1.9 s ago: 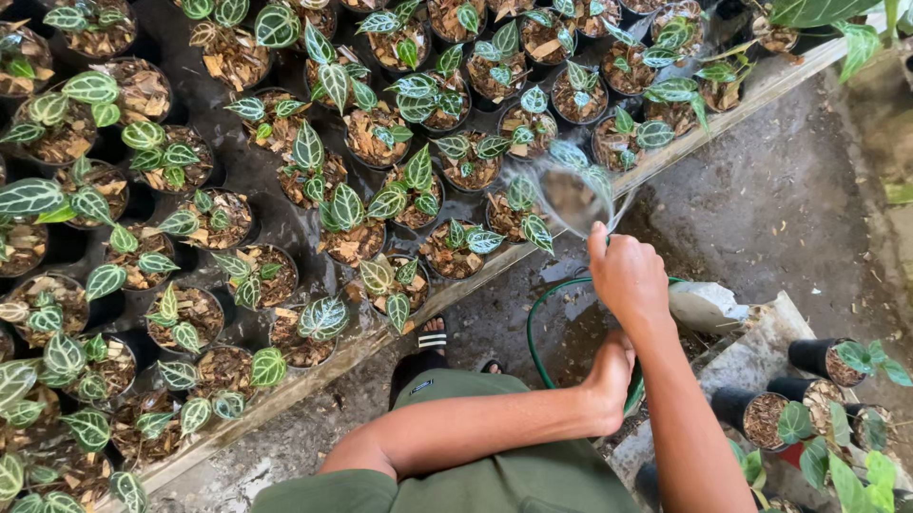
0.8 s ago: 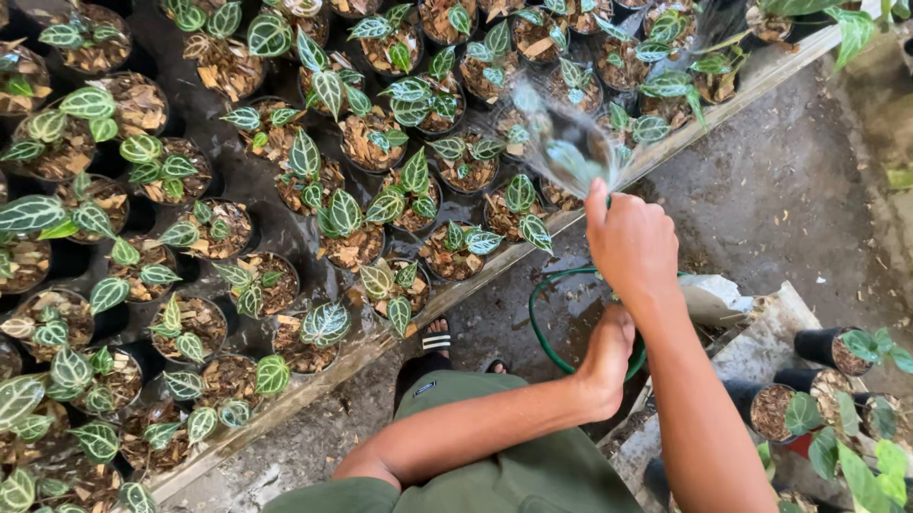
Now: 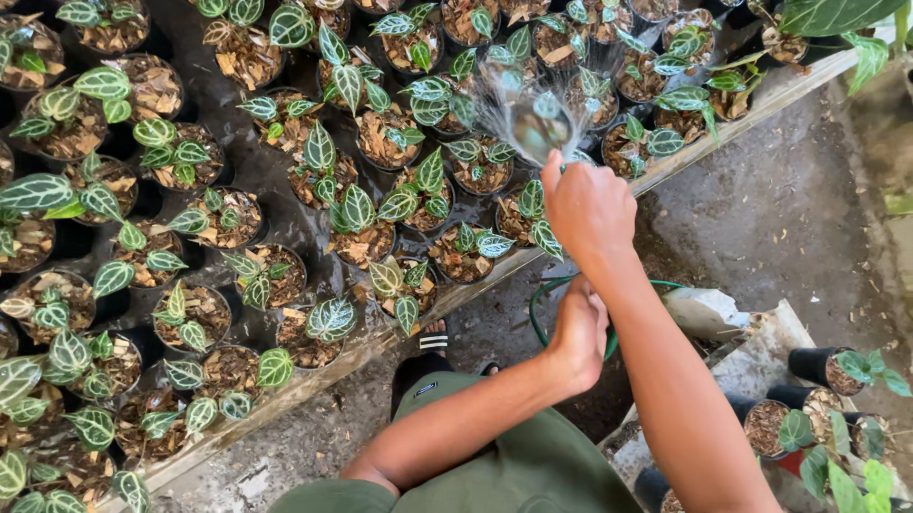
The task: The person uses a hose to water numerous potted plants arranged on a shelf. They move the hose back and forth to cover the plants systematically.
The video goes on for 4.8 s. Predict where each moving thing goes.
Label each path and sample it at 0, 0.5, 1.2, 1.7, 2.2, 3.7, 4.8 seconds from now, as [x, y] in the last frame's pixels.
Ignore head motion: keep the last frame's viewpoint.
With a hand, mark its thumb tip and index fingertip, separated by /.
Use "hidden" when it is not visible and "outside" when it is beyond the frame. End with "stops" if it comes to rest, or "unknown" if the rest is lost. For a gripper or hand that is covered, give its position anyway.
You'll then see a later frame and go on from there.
green garden hose: [612, 342] [612, 316] [634, 341] [664, 309] [692, 267] [685, 241] [630, 239]
left hand: [599, 273]/[617, 279] [595, 266]/[592, 284] [619, 299]/[614, 318] [643, 276]/[645, 290] [660, 221]/[672, 229] [655, 209]/[669, 203] [606, 196]/[629, 197]
right hand: [552, 157]/[572, 198] [554, 137]/[573, 175] [579, 181]/[593, 217] [617, 149]/[624, 185] [622, 118]/[632, 151] [595, 106]/[610, 133] [531, 79]/[557, 115]

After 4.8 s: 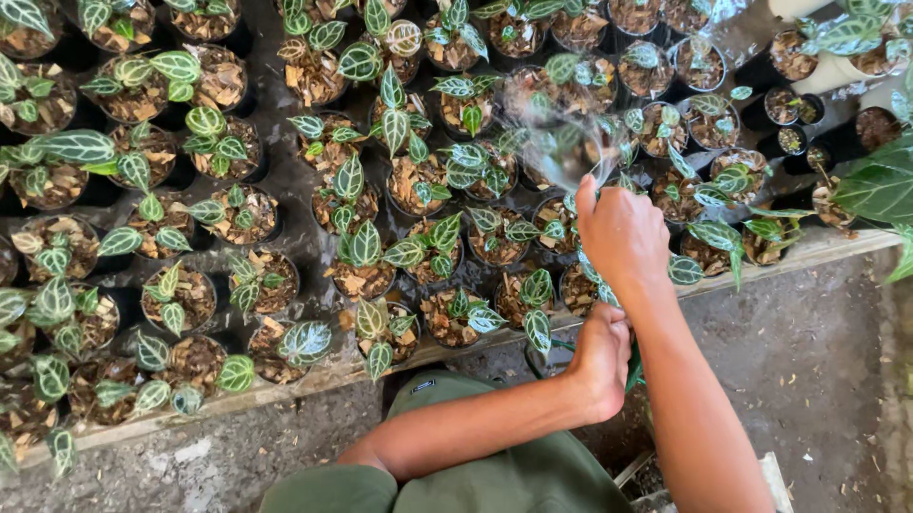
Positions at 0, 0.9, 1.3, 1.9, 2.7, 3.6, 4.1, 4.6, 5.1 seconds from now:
green garden hose: [635, 365] [632, 373] [628, 366] [632, 352] [621, 337] [627, 339] [626, 342] [630, 322] [627, 310]
left hand: [624, 310]/[646, 319] [624, 330]/[621, 347] [616, 320]/[644, 329] [623, 308]/[628, 324] [609, 286]/[635, 296] [622, 288]/[634, 304] [619, 296]/[638, 308] [622, 272]/[639, 285] [617, 261]/[628, 275]
right hand: [586, 181]/[600, 219] [599, 201]/[610, 237] [596, 189]/[604, 225] [607, 169]/[612, 208] [590, 151]/[597, 186] [607, 159]/[614, 195] [605, 164]/[611, 199] [622, 126]/[624, 166] [613, 114]/[617, 156]

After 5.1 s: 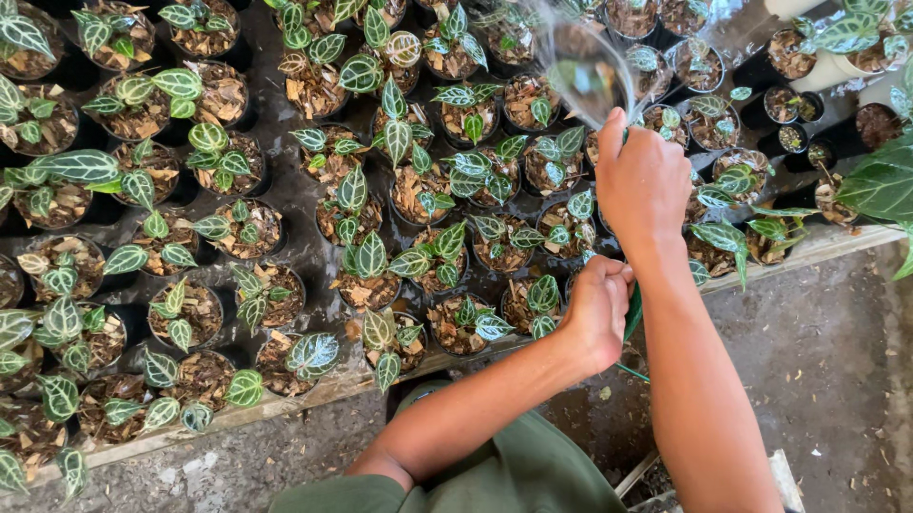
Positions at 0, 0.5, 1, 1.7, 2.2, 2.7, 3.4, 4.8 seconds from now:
green garden hose: [633, 311] [636, 302] [641, 309] [639, 292] [631, 286] [631, 277] [629, 269] [632, 266]
left hand: [622, 261]/[633, 274] [625, 257]/[648, 267] [631, 260]/[663, 270] [627, 246]/[658, 253] [617, 237]/[655, 244] [617, 231]/[655, 234] [617, 226]/[645, 233] [620, 225]/[647, 230]
right hand: [615, 114]/[619, 156] [615, 106]/[623, 148] [626, 115]/[628, 155] [635, 88]/[635, 137] [621, 76]/[623, 123] [627, 67]/[628, 114] [627, 62]/[625, 108] [635, 59]/[629, 106]

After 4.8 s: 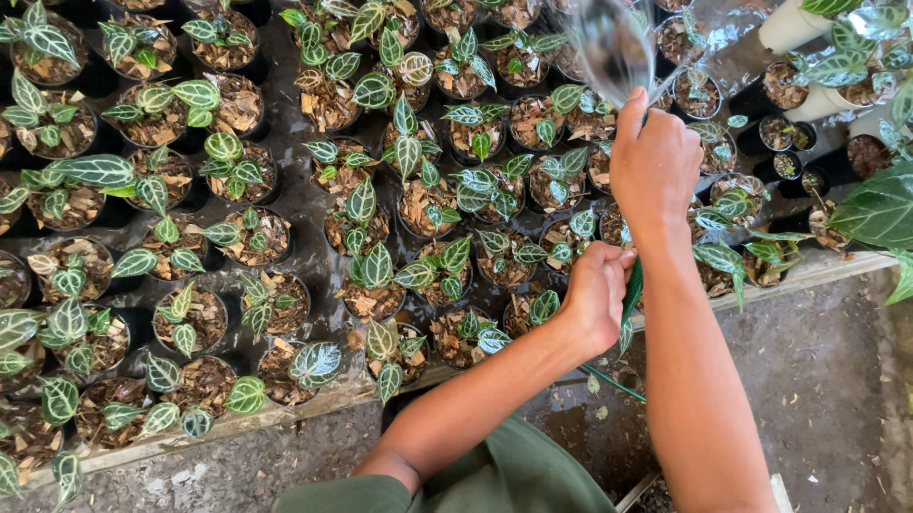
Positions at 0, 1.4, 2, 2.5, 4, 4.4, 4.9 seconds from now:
green garden hose: [633, 289] [631, 295] [633, 294] [640, 305] [672, 305] stops
left hand: [621, 249]/[648, 254] [619, 254]/[635, 265] [624, 253]/[636, 267] [632, 270]/[650, 278] [663, 269]/[693, 280] stops
right hand: [638, 92]/[632, 135] [633, 100]/[629, 141] [638, 101]/[634, 142] [644, 120]/[641, 163] [708, 116]/[692, 154] stops

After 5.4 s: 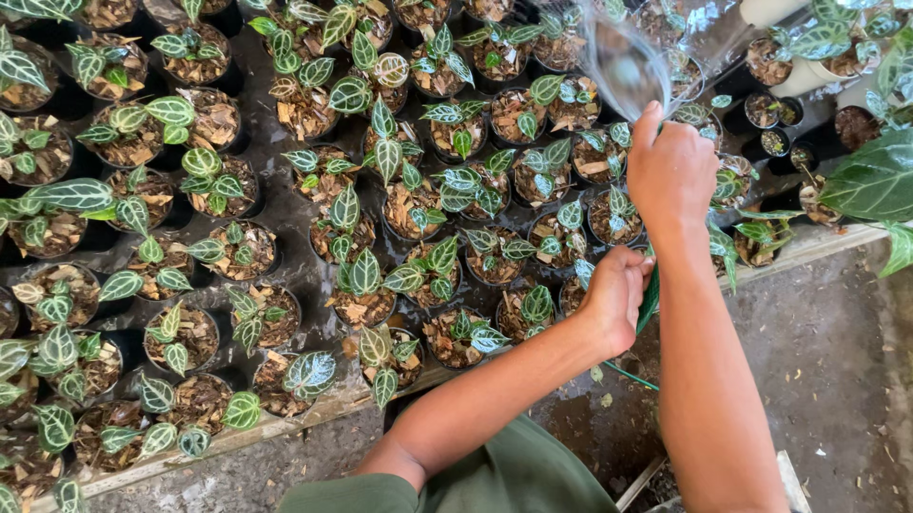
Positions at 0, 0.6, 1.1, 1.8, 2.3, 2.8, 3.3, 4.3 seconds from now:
green garden hose: [651, 294] [649, 301] [649, 297] [652, 293] [659, 297] [654, 315] [645, 323] [653, 342]
left hand: [645, 252]/[672, 261] [643, 259]/[673, 264] [643, 254]/[675, 260] [650, 250]/[675, 255] [655, 256]/[667, 262] [653, 264]/[683, 267] [643, 271]/[674, 277] [652, 290]/[683, 299]
right hand: [653, 105]/[655, 144] [653, 117]/[655, 156] [654, 107]/[654, 145] [653, 101]/[656, 142] [672, 111]/[671, 150] [660, 119]/[664, 158] [644, 130]/[645, 171] [669, 150]/[667, 190]

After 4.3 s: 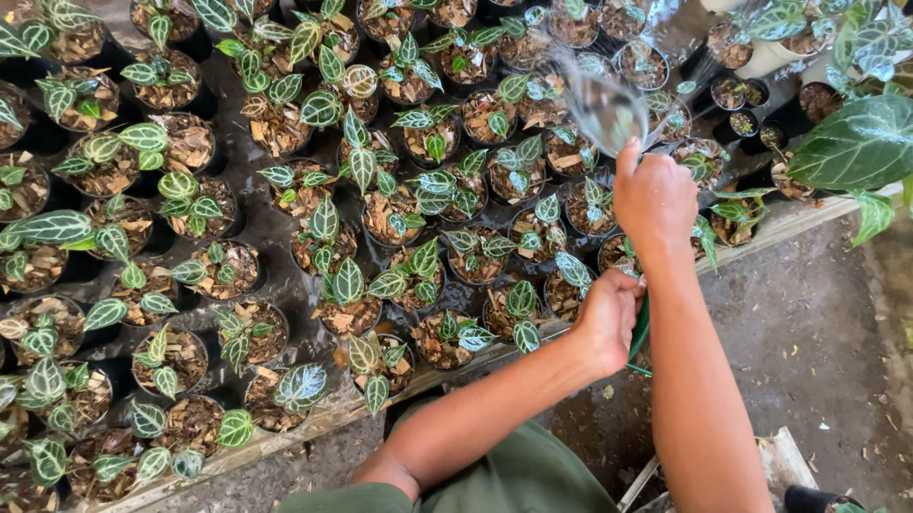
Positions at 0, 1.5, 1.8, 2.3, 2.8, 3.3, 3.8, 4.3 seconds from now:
green garden hose: [641, 328] [642, 314] [645, 348] [639, 353] [645, 367] [633, 380] [626, 371] [625, 363]
left hand: [634, 277]/[665, 283] [640, 268]/[665, 272] [643, 305]/[671, 312] [639, 311]/[664, 317] [643, 325]/[667, 334] [634, 333]/[644, 343] [625, 328]/[647, 329] [622, 319]/[648, 324]
right hand: [635, 140]/[639, 178] [630, 134]/[636, 171] [628, 174]/[633, 210] [621, 184]/[626, 219] [632, 198]/[636, 232] [609, 215]/[614, 246] [601, 209]/[605, 238] [603, 194]/[608, 230]

